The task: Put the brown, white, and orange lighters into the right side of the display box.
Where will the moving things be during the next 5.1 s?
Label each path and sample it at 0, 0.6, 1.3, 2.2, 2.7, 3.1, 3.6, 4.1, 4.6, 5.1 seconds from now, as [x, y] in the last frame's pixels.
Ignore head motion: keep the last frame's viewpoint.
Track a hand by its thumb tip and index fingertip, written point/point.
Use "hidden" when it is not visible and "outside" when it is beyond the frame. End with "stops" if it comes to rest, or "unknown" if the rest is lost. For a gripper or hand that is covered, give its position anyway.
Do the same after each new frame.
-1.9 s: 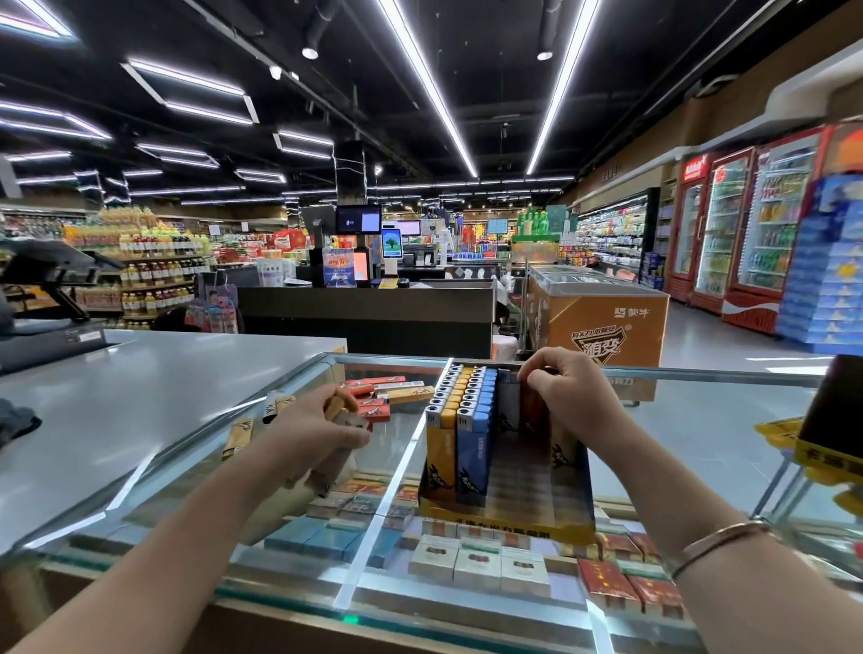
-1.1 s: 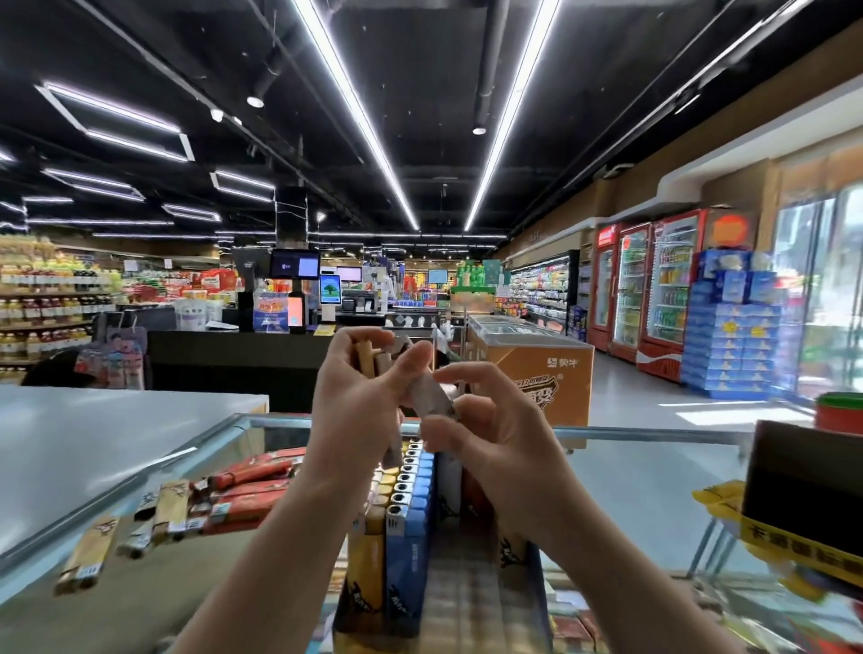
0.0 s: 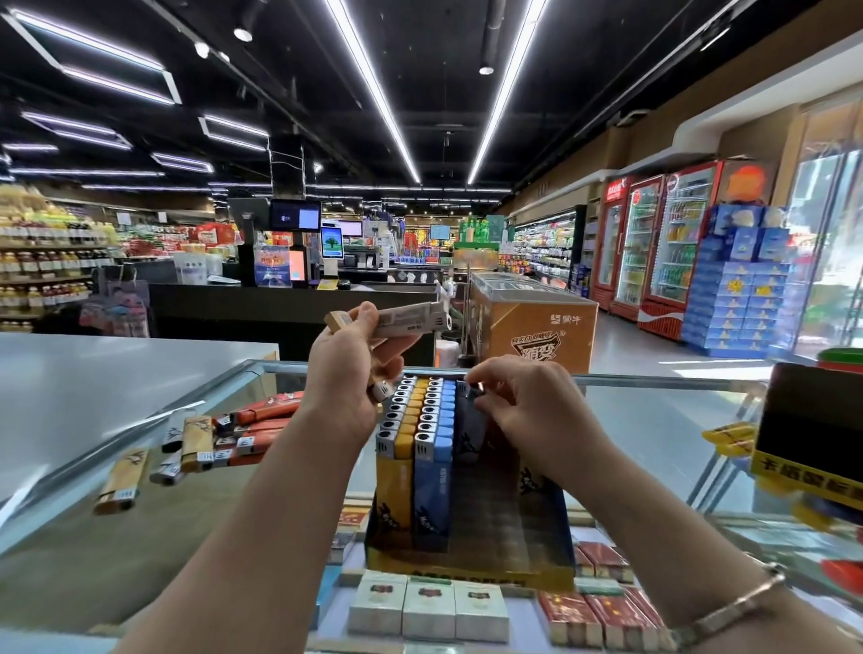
white lighter: [409, 320] [419, 329] [461, 330] [490, 382] [469, 426] stops
brown lighter: [356, 353] [358, 359] [382, 317] [405, 362] [403, 361] [403, 357] [383, 339] [425, 347] [516, 341] [536, 431]
left hand: [371, 307]/[374, 309] [387, 305]/[388, 317] [440, 303]/[426, 318] [439, 372]/[435, 368] [438, 373]/[434, 374] [430, 352]/[425, 370] [382, 284]/[391, 306] [442, 315]/[417, 316] [488, 364]/[475, 338] [471, 408]/[484, 373]
right hand: [473, 394]/[457, 370] [477, 390]/[446, 370] [473, 366]/[478, 315] [495, 363]/[484, 329] [469, 402]/[451, 381] [466, 401]/[452, 389] [470, 372]/[468, 364] [454, 389]/[452, 348] [538, 309]/[538, 299] [518, 397]/[514, 386]

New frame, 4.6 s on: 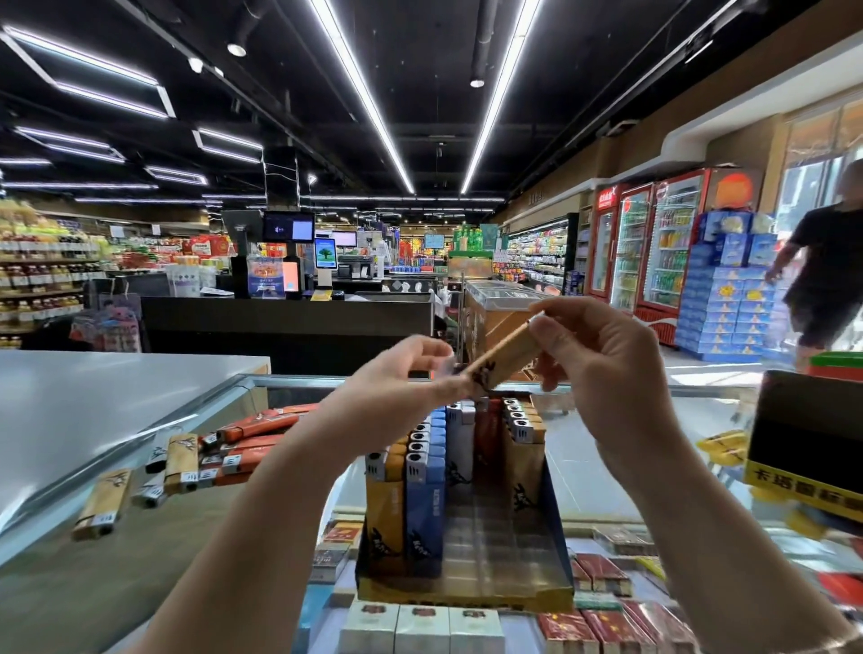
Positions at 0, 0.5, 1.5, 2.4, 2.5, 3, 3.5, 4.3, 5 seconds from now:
brown lighter: [504, 355] [526, 445] [529, 475] [529, 482] stops
orange lighter: hidden hidden hidden hidden hidden [290, 448] [314, 392] [428, 328] [507, 368]
left hand: [476, 378]/[464, 351] [461, 422]/[474, 386] [464, 420]/[474, 393] [280, 473]/[300, 452] [296, 473]/[305, 436] [275, 460]/[287, 446] [328, 399]/[328, 374] [406, 310]/[404, 312] [370, 306]/[393, 318]
right hand: [526, 323]/[525, 313] [507, 411]/[502, 401] [483, 433]/[483, 412] [483, 426]/[474, 419] [482, 426]/[473, 421] [485, 424]/[475, 423] [485, 422]/[474, 422] [447, 392]/[443, 334] [525, 341]/[522, 312]

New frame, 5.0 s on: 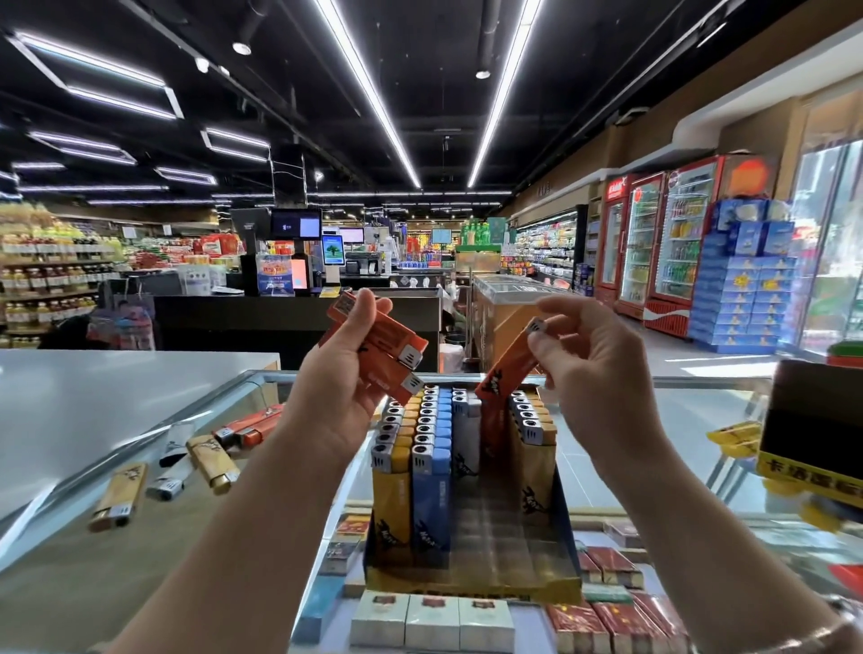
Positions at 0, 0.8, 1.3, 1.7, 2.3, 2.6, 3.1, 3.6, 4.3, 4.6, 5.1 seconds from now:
orange lighter: [512, 360] [496, 423] [496, 431] [492, 432] [492, 432] [492, 432] hidden hidden hidden hidden hidden
orange lighter: [380, 329] [393, 330] [398, 318] [432, 322] [456, 319] [514, 333] [501, 389] [496, 431] [494, 439] stops
orange lighter: [382, 371] [387, 384] [386, 386] [403, 393] [413, 392] [405, 377] [401, 383] [418, 330] [443, 331] [470, 349] [507, 369]
left hand: [374, 299]/[398, 311] [389, 301]/[412, 315] [389, 301]/[397, 315] [427, 304]/[442, 322] [427, 293]/[466, 336] [394, 288]/[419, 336] [383, 302]/[399, 324] [409, 325]/[395, 326] [448, 345]/[437, 320] [484, 367]/[474, 330] [472, 368]/[461, 348]
right hand: [530, 332]/[527, 303] [491, 397]/[472, 388] [486, 399]/[466, 393] [484, 361]/[477, 326] [489, 353]/[483, 309] [531, 312]/[535, 301] [499, 357]/[487, 330] [482, 399]/[473, 386] [502, 345]/[494, 331] [512, 340]/[501, 304] [518, 337]/[508, 306]

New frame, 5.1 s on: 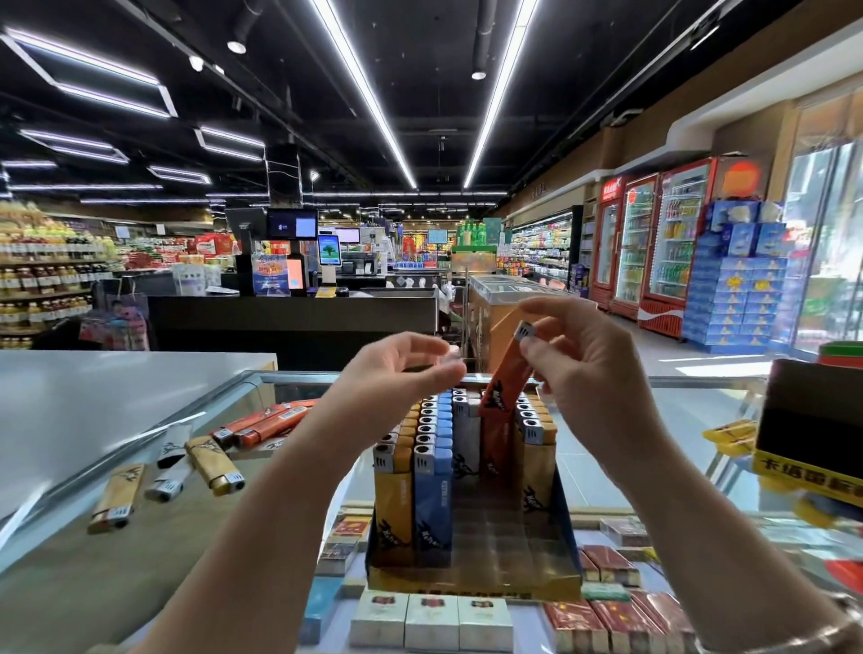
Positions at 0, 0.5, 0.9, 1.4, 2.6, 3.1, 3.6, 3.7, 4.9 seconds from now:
orange lighter: [510, 369] [499, 441] [497, 442] [485, 448] stops
white lighter: [171, 479] [171, 479] [171, 479] [171, 479] hidden hidden hidden hidden [256, 370]
brown lighter: [214, 464] [214, 464] [214, 464] [214, 464] hidden hidden hidden hidden [236, 370]
left hand: [473, 368]/[462, 348] [475, 411]/[471, 383] [474, 407]/[470, 388] [454, 384]/[459, 372] [218, 444]/[221, 400] [189, 455]/[195, 441] [171, 425]/[141, 430] [173, 435]/[145, 442] [290, 378]/[272, 392]
right hand: [519, 338]/[509, 307] [491, 395]/[468, 387] [486, 404]/[466, 403] [476, 410]/[467, 392] [465, 416]/[451, 404] [464, 418]/[450, 406] [463, 420]/[449, 408] stops

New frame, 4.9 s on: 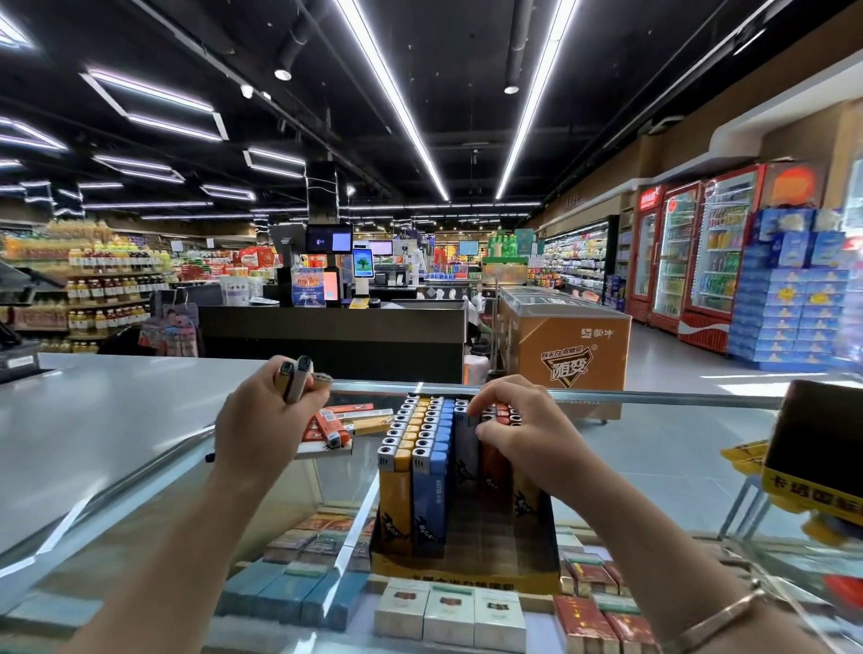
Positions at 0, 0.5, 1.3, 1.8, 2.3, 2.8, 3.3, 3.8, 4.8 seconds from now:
brown lighter: hidden [464, 339] [502, 432] [524, 473] [524, 481] stops
white lighter: [298, 378] [402, 346] [390, 363] [399, 363] [406, 363] [425, 358] [458, 342] [471, 425] [465, 452]
brown lighter: [282, 378] [376, 335] [375, 377] [377, 380] [380, 380] [393, 377] [403, 381] [393, 372] [462, 353]
left hand: [326, 385]/[311, 397] [438, 336]/[424, 332] [408, 337]/[420, 347] [403, 327]/[420, 335] [410, 334]/[419, 333] [430, 339]/[423, 369] [425, 323]/[436, 354] [370, 329]/[388, 337] [440, 356]/[431, 356]
right hand: [471, 424]/[462, 418] [466, 387]/[474, 366] [510, 405]/[497, 395] [505, 451]/[485, 441] [486, 438]/[488, 441] [451, 403]/[424, 360] [478, 372]/[471, 338] [474, 400]/[459, 373] [496, 374]/[496, 334]

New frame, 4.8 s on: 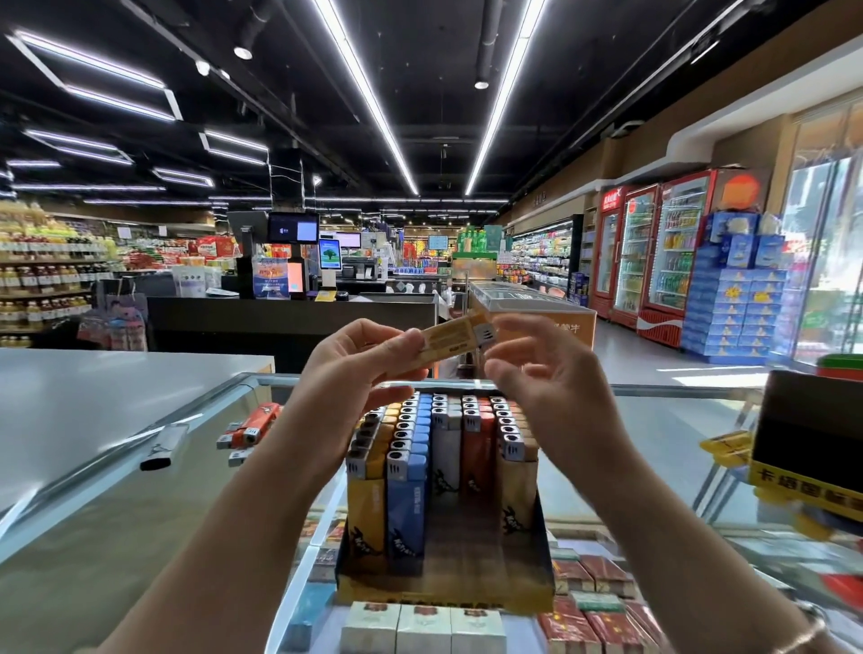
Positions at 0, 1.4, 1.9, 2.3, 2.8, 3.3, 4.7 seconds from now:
brown lighter: [442, 342] [515, 488] [520, 500] stops
orange lighter: [262, 423] [262, 423] [262, 423] [262, 423] hidden hidden [320, 426]
orange lighter: [248, 427] [248, 427] [248, 427] [248, 427] hidden hidden [296, 422]
left hand: [419, 345]/[407, 345] [444, 424]/[452, 376] [444, 421]/[452, 374] [432, 405]/[440, 375] [310, 394]/[321, 372] [299, 415]/[300, 421] [313, 454]/[295, 441]
right hand: [480, 366]/[481, 321] [488, 466]/[499, 439] [487, 480]/[498, 456] [473, 386]/[482, 394] [472, 402]/[469, 404] stops

